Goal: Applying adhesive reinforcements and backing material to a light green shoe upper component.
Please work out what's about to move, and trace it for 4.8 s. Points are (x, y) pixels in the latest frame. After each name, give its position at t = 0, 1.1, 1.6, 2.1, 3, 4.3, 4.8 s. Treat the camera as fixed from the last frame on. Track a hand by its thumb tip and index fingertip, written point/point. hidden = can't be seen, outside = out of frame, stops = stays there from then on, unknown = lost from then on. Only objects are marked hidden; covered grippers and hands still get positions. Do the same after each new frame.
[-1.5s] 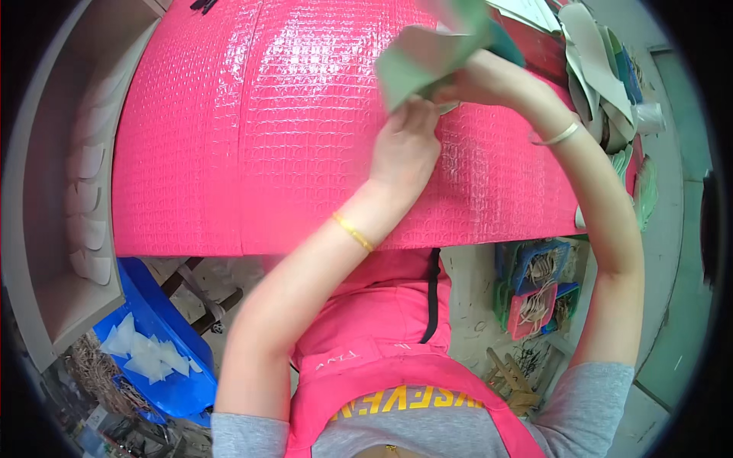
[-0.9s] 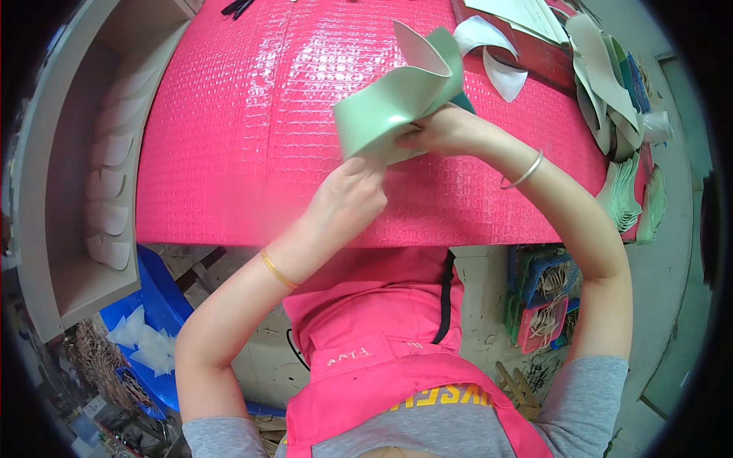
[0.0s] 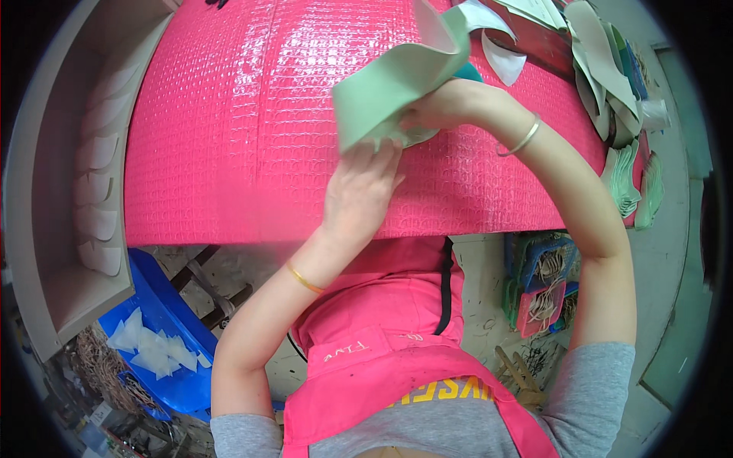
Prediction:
light green shoe upper: (392, 92) (405, 86) (407, 83) (427, 84) (443, 87) (421, 87) (415, 84)
left hand: (396, 179)/(399, 143) (407, 175)/(415, 139) (425, 169)/(425, 135) (440, 159)/(440, 126) (446, 153)/(448, 120) (346, 159)/(344, 142) (423, 207)/(432, 177)
right hand: (409, 130)/(397, 116) (407, 115)/(406, 102) (421, 119)/(413, 109) (443, 103)/(433, 93) (463, 101)/(451, 92) (380, 155)/(374, 106) (484, 180)/(487, 175)

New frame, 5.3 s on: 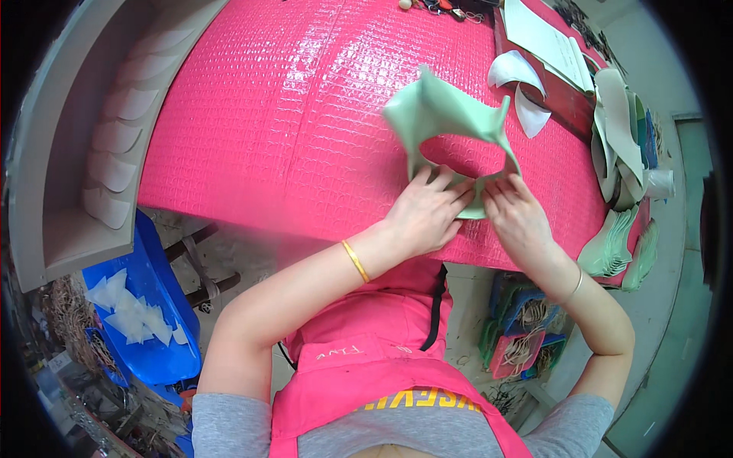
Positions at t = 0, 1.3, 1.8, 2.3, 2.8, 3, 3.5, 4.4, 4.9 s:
light green shoe upper: (449, 124) (418, 156) (386, 139) (377, 164) (397, 170) (410, 178) (404, 161) (373, 167) (369, 198)
left hand: (453, 218)/(468, 189) (427, 225)/(417, 221) (369, 160)/(386, 141) (346, 202)/(371, 182) (373, 131)/(354, 134) (395, 112)/(376, 122) (410, 181)/(397, 155) (378, 302)/(356, 292) (373, 250)/(370, 217)
right hand: (493, 207)/(491, 189) (431, 124)/(459, 144) (432, 158)/(430, 126) (420, 225)/(428, 208) (433, 219)/(429, 208) (431, 188)/(433, 180) (431, 159)/(419, 141) (393, 134)/(392, 126) (374, 178)/(359, 158)

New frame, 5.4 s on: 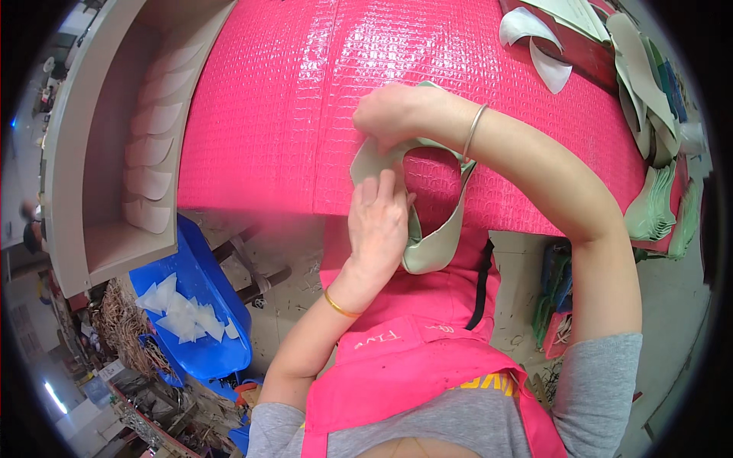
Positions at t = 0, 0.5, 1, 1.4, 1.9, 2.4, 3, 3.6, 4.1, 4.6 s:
light green shoe upper: (401, 172) (430, 170) (432, 155) (435, 160) (456, 183) (462, 199) (464, 191) (453, 201) (458, 211) (457, 176)
left hand: (404, 203)/(398, 166) (410, 182)/(406, 147) (416, 169)/(415, 141) (494, 233)/(492, 207) (436, 180)/(435, 149) (448, 172)/(450, 146) (461, 165)/(459, 145) (506, 139)/(506, 133) (501, 142)/(498, 133) (445, 194)/(448, 163)
right hand: (387, 146)/(382, 133) (409, 142)/(405, 121) (426, 119)/(432, 115) (441, 142)/(425, 120) (445, 133)/(444, 118) (450, 126)/(447, 112) (491, 146)/(483, 125) (500, 184)/(498, 170) (493, 199)/(485, 183) (471, 144)/(480, 136)

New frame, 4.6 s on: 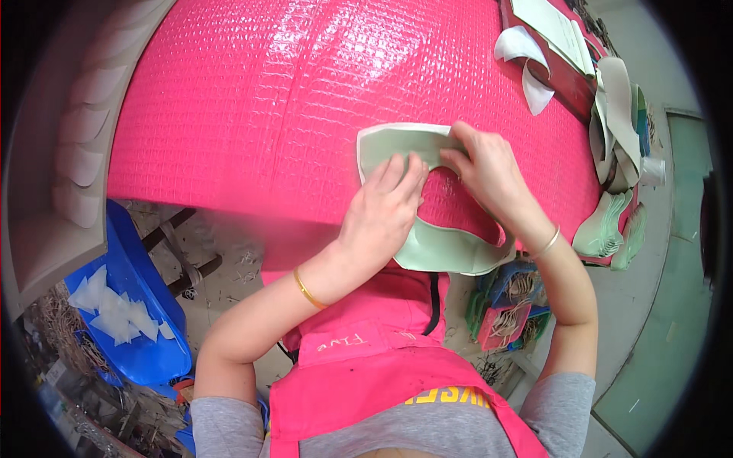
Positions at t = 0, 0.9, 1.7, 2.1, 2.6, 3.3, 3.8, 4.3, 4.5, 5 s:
light green shoe upper: (429, 183) (447, 184) (460, 189) (440, 196) (435, 197) (439, 178) (457, 198) (410, 112) (407, 87) (409, 111)
left hand: (414, 201)/(423, 169) (436, 190)/(445, 162) (437, 194)/(460, 172) (433, 194)/(458, 175) (431, 212)/(456, 180) (340, 88)/(337, 55) (355, 92)/(375, 74) (373, 78)/(384, 78) (373, 47)/(390, 59) (407, 30)/(406, 43)
right hand: (449, 153)/(460, 145) (463, 161)/(472, 138) (491, 220)/(491, 175) (481, 240)/(456, 194) (462, 246)/(458, 200) (432, 273)/(419, 237) (493, 281)/(510, 205) (416, 166)/(431, 167) (392, 124)/(426, 143) (404, 214)/(420, 222)

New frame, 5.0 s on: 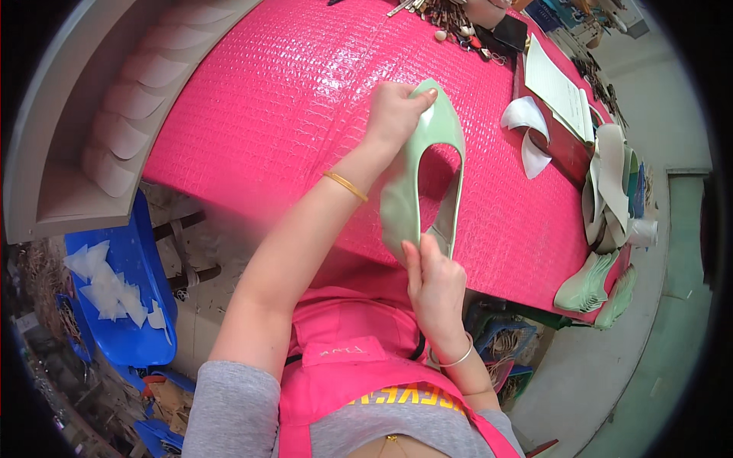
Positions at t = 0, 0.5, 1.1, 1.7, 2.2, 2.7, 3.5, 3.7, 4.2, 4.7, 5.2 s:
light green shoe upper: (421, 166) (466, 202) (468, 194) (466, 143) (409, 153) (392, 168) (649, 291) (602, 276) (618, 281) (618, 281) hidden
cream shoe upper with teal lining: hidden hidden hidden hidden hidden hidden (610, 177) (610, 177) (607, 175) (576, 220) (580, 222)
pile of cream shoe uppers: (607, 185) (607, 185) (607, 185) (607, 185) (607, 185) (607, 185) (607, 185) (607, 185) (607, 185) (626, 221) (593, 172)
left hand: (431, 96)/(429, 107) (476, 132)/(470, 123) (430, 236)/(421, 235) (404, 130)/(402, 107) (378, 121)/(392, 125) (385, 109)/(388, 110) (299, 118)/(310, 112) (430, 166)/(435, 158) (507, 248)/(518, 240) (579, 192)/(564, 167) (544, 232)/(544, 203)
right hand: (405, 249)/(418, 257) (485, 200)/(482, 177) (485, 162)/(475, 169) (494, 96)/(475, 92) (398, 187)/(410, 197) (391, 232)/(401, 240) (624, 306)/(624, 304) (595, 270)/(596, 274) (610, 140)/(607, 142) (610, 205)/(618, 188) (625, 170)/(624, 163)

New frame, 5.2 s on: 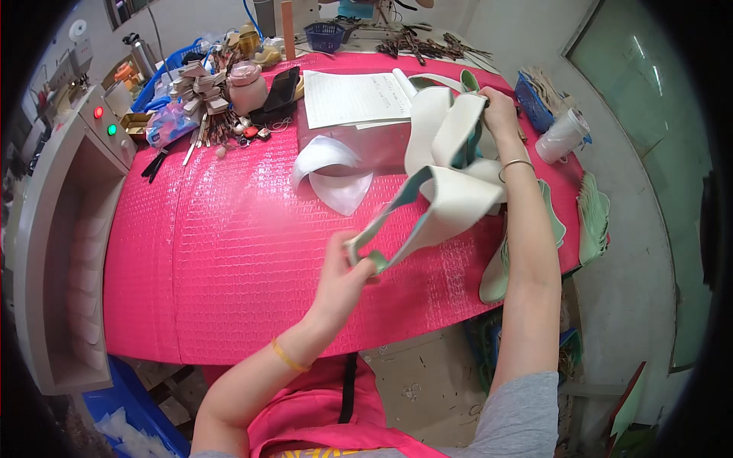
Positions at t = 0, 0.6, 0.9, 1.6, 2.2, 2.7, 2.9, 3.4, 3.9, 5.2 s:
cream shoe upper with teal lining: (435, 208) (313, 348) (226, 365) (259, 318) (190, 285) (190, 285) (190, 285) (190, 285) (283, 370) (215, 354)
white triangular reinforcement piece: (341, 191) (341, 191) (341, 191) (335, 186) (348, 238) (260, 165) (233, 164) (239, 219) (498, 320) (228, 327)
curled stack of white reinforcement pieces: (322, 156) (322, 156) (322, 156) (322, 156) (342, 200) (352, 200) (347, 192) (340, 141) stops
left hand: (373, 262)/(361, 232) (241, 355)/(229, 323) (204, 363)/(189, 333) (234, 322)/(242, 288) (308, 217)/(309, 182) (260, 166)/(259, 167) (216, 170)/(224, 172) (176, 223)/(186, 215) (297, 372)/(319, 325) (206, 335)/(207, 346)
right hand: (481, 99)/(476, 93) (363, 330)/(358, 314) (300, 380)/(292, 348) (305, 203)/(314, 183) (351, 215)/(346, 210) (345, 220)/(337, 184) (361, 191)/(343, 171) (256, 207)/(252, 205) (422, 286)/(420, 292) (235, 313)/(246, 320)

